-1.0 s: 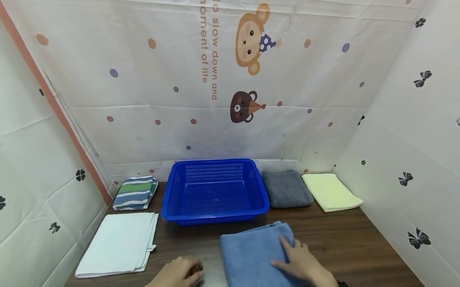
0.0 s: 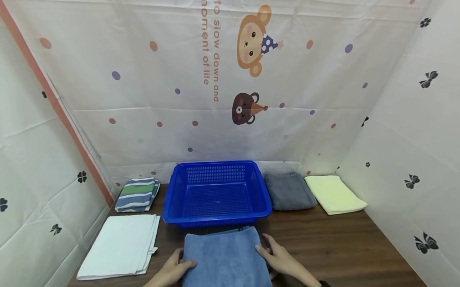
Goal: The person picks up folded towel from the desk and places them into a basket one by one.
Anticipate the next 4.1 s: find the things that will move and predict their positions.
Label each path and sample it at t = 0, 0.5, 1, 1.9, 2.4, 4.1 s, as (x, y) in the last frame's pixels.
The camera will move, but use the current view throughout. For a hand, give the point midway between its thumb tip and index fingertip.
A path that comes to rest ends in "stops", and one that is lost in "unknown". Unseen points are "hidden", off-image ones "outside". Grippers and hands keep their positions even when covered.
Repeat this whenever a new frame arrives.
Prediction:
light blue folded towel: (226, 260) (223, 256) (220, 242) (211, 200) (216, 200) (212, 200)
left hand: (190, 261) (192, 254) (181, 228) (186, 194) (190, 190) (171, 192)
right hand: (262, 244) (252, 242) (255, 220) (238, 196) (240, 197) (332, 199)

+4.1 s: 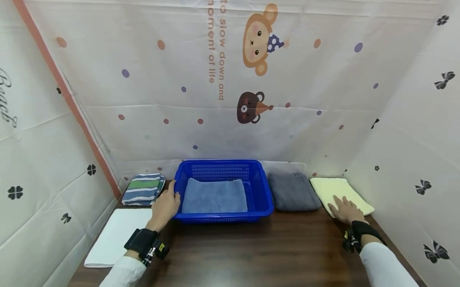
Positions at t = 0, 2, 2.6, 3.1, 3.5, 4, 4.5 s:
pale yellow folded towel: (341, 196) (227, 256) (228, 256) (228, 256) (228, 258) (227, 258) (228, 186)
left hand: (176, 188) (184, 244) (206, 262) (206, 260) (207, 263) (202, 262) (209, 187)
right hand: (337, 201) (259, 258) (245, 252) (249, 249) (250, 256) (253, 259) (248, 185)

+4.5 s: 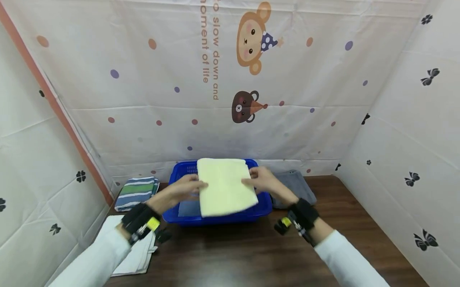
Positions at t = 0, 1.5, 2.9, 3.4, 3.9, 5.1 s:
pale yellow folded towel: (226, 187) (235, 199) stops
dark gray folded towel: (295, 185) (290, 191) (290, 251) (228, 261) (218, 261) (200, 181)
left hand: (207, 188) (178, 190) (157, 212) (194, 267) (201, 263) (185, 174)
right hand: (245, 185) (279, 185) (301, 252) (245, 266) (242, 251) (221, 182)

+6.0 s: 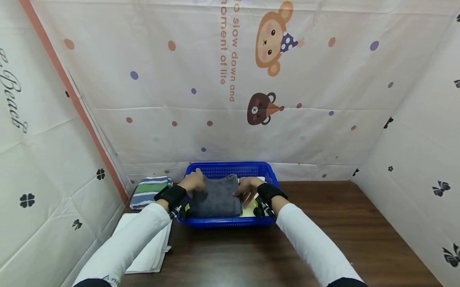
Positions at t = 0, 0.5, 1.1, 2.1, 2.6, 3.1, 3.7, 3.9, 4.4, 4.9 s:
dark gray folded towel: (215, 197) (234, 204) stops
white folded towel: (145, 250) (145, 250) (145, 250) (149, 254) (215, 265) (233, 266) (231, 265) (230, 265) (229, 266) (238, 257)
left hand: (202, 184) (196, 206) (196, 218) (130, 260) (182, 261) (210, 265) (210, 267) (208, 267) (205, 271) unknown
right hand: (236, 195) (261, 200) (271, 208) (271, 207) (282, 240) (251, 257) (256, 258) (257, 255) (251, 256) (258, 236)

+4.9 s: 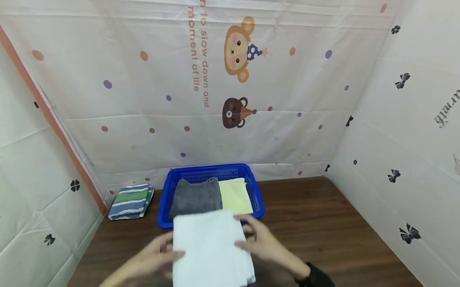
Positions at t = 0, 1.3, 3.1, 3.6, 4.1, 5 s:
white folded towel: (211, 250) (223, 195) stops
blue, green and white striped towel: (132, 202) (132, 202) (132, 202) (140, 228) (149, 256) hidden
right hand: (235, 232) (241, 191) (249, 185) (249, 186) (270, 206) unknown

